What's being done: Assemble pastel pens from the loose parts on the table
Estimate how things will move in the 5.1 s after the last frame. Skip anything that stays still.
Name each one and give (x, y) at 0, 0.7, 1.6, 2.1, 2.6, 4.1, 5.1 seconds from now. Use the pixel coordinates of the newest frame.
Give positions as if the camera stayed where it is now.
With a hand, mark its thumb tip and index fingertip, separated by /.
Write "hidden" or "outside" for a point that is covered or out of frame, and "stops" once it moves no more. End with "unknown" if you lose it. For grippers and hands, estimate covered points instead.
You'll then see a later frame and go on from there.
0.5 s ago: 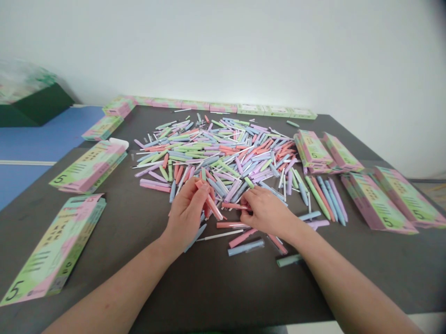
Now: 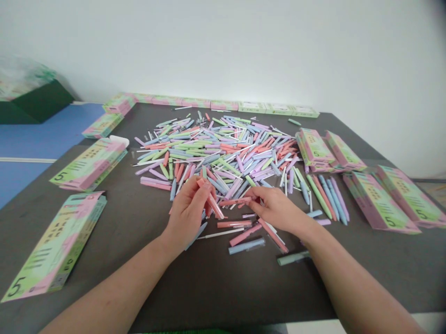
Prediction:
second coral pink pen barrel: (236, 201) (234, 214) stops
left hand: (210, 184)/(212, 198) (208, 182)/(210, 194) (209, 182)/(212, 196) (211, 183)/(212, 196) (233, 204)/(237, 199) (227, 196)/(227, 193) (228, 197)/(226, 195)
right hand: (251, 202)/(246, 204) (255, 193)/(252, 193) (232, 206)/(227, 207) (232, 204)/(232, 209) (234, 203)/(229, 204) (255, 192)/(246, 188) (254, 199)/(256, 203)

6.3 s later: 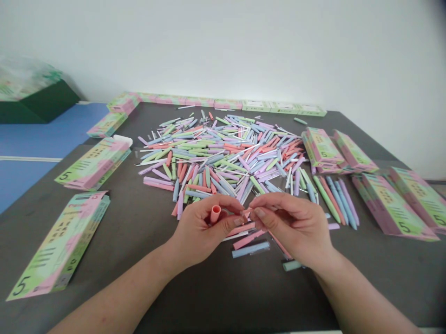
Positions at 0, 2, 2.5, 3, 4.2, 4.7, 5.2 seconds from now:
coral pink pen barrel: (215, 215) (198, 194) (205, 199) (207, 202) (211, 210) (222, 206) (224, 212)
white ink refill: hidden hidden hidden hidden (264, 205) (274, 211) (280, 210)
small white pen clicker piece: (247, 212) hidden hidden hidden (234, 207) (245, 199) (247, 203)
left hand: (243, 219)/(242, 216) (219, 190)/(222, 179) (228, 195)/(231, 187) (233, 201)/(237, 191) (235, 210)/(232, 203) (229, 208)/(241, 205) (240, 214)/(248, 202)
right hand: (255, 213)/(249, 211) (247, 204)/(239, 204) (242, 208)/(239, 210) (236, 206)/(234, 208) (237, 208)/(237, 207) (249, 198)/(250, 198) (252, 204)/(254, 202)

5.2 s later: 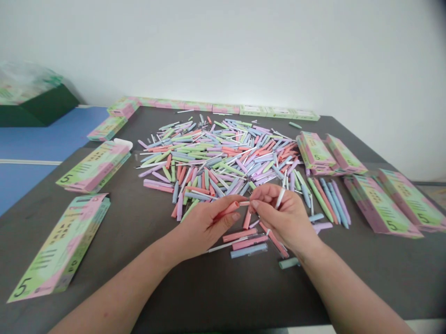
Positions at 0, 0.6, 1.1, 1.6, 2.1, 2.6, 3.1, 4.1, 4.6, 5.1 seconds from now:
white ink refill: (275, 210) (269, 210) (267, 210) (268, 216) (265, 213) (259, 205) (253, 197) (249, 198) (240, 194) (239, 196)
left hand: (238, 214)/(246, 203) (231, 211)/(239, 206) (229, 213)/(239, 206) (230, 211)/(238, 204) (229, 210)/(237, 204) (234, 219)/(242, 212) (232, 211)/(240, 199) (234, 215)/(242, 204) (229, 207)/(233, 205) (229, 208)/(233, 207)
right hand: (250, 204)/(251, 203) (243, 204)/(243, 206) (249, 202)/(244, 202) (257, 203)/(240, 204) (253, 208)/(238, 202) (250, 214)/(236, 194) (276, 199)/(270, 181) (253, 198)/(252, 198) (290, 171)/(284, 171) (286, 190)/(279, 188)

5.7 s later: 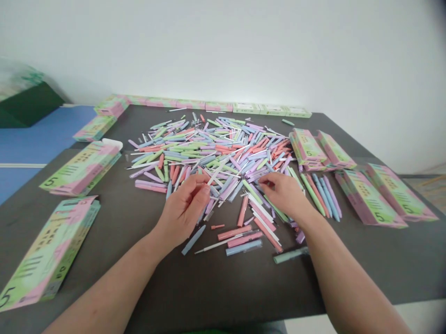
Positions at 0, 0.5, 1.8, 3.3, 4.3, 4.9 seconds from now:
coral pink pen barrel: (198, 196) (198, 196) (202, 201) (204, 202) (206, 204) (208, 206)
white ink refill: (214, 175) (214, 178) (221, 182) (222, 184) (226, 186) (228, 188)
left hand: (208, 189)/(212, 186) (209, 190)/(213, 186) (213, 194)/(217, 193) (214, 196)/(218, 193) (217, 198)/(222, 199) (219, 200)/(223, 202)
right hand: (262, 186)/(257, 186) (263, 206)/(256, 208) (293, 177)/(284, 176) (245, 194)/(244, 195) (256, 179)/(254, 178) (262, 171)/(264, 167)

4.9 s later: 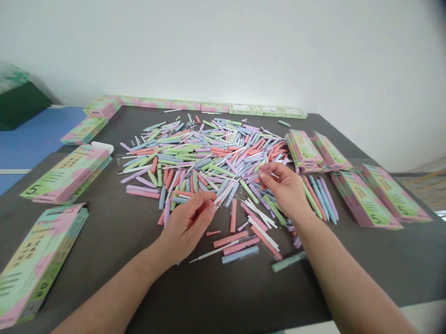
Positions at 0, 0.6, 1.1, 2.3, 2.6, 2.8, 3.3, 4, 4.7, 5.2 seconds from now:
coral pink pen barrel: (203, 212) (208, 220) (208, 222) (208, 223) (208, 223) (208, 223) (209, 222) (209, 221) (210, 218) (207, 216)
white ink refill: (224, 193) (236, 201) (237, 204) (236, 205) (237, 205) (236, 206) (236, 206) (235, 205) (237, 201) (236, 201)
left hand: (215, 206)/(219, 208) (219, 216)/(225, 216) (221, 218)/(227, 218) (221, 218)/(227, 219) (221, 220)/(227, 221) (221, 220)/(228, 220) (222, 219)/(228, 220) (222, 218)/(228, 216) (221, 221)/(214, 214) (217, 215)/(218, 208)
right hand: (259, 174)/(261, 170) (262, 186)/(264, 182) (263, 189)/(267, 184) (263, 191)/(267, 184) (265, 189)/(269, 184) (262, 193)/(267, 186) (246, 202)/(249, 192) (248, 202)/(246, 194) (255, 193)/(252, 192) (252, 194)/(250, 191)

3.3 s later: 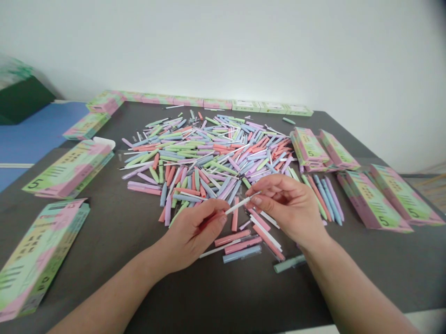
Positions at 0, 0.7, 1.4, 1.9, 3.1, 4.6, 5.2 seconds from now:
coral pink pen barrel: (210, 221) (210, 219) (212, 216) (208, 214) (207, 208) (199, 206) (201, 206)
white ink refill: (238, 205) (237, 203) (239, 200) (238, 200) (230, 190) (226, 185) (228, 185)
coral pen grip section: hidden hidden hidden hidden hidden (279, 156) (279, 166)
left hand: (224, 218)/(229, 219) (223, 217)/(229, 215) (223, 219)/(215, 212) (218, 213)/(220, 206) (216, 206)/(217, 201) (211, 202)/(212, 196) (212, 201)/(213, 197)
right hand: (249, 201)/(253, 191) (251, 201)/(249, 192) (258, 192)/(255, 190) (255, 193)/(253, 189) (256, 226)/(253, 228) (279, 168)/(273, 169) (272, 169)/(273, 172)

